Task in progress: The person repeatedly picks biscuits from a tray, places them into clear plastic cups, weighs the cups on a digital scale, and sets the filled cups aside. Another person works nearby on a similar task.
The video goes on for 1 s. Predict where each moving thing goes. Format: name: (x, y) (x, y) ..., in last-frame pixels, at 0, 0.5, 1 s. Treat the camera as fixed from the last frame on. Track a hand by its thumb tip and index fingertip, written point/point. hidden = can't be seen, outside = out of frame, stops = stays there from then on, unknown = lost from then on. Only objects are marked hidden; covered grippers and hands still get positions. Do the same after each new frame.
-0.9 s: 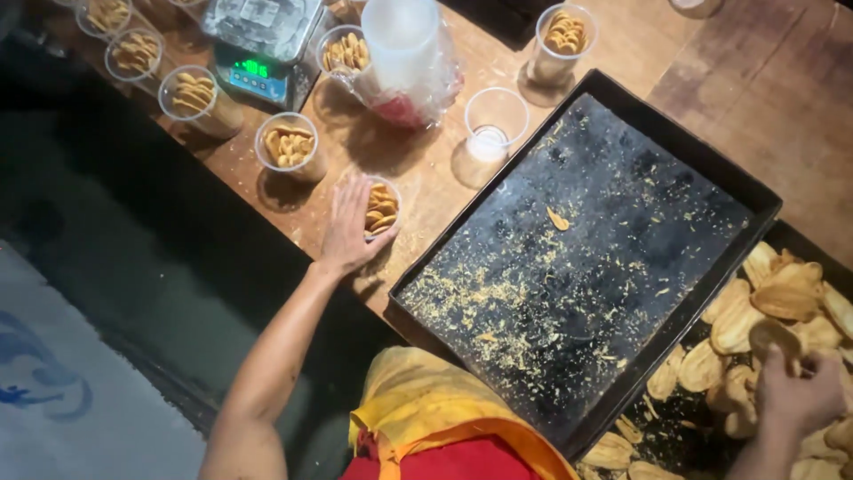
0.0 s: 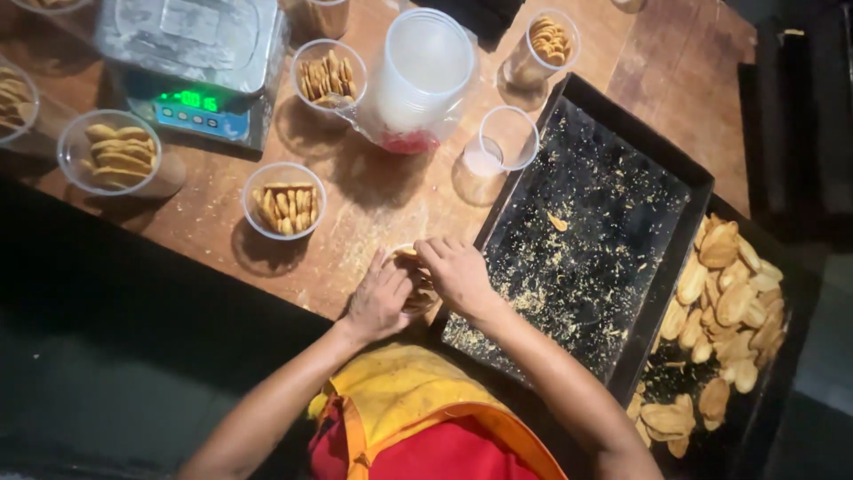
left hand: (412, 303)/(412, 277) (426, 316)/(422, 250) (415, 295)/(431, 243)
right hand: (427, 265)/(418, 242) (407, 292)/(416, 252) (458, 277)/(450, 257)

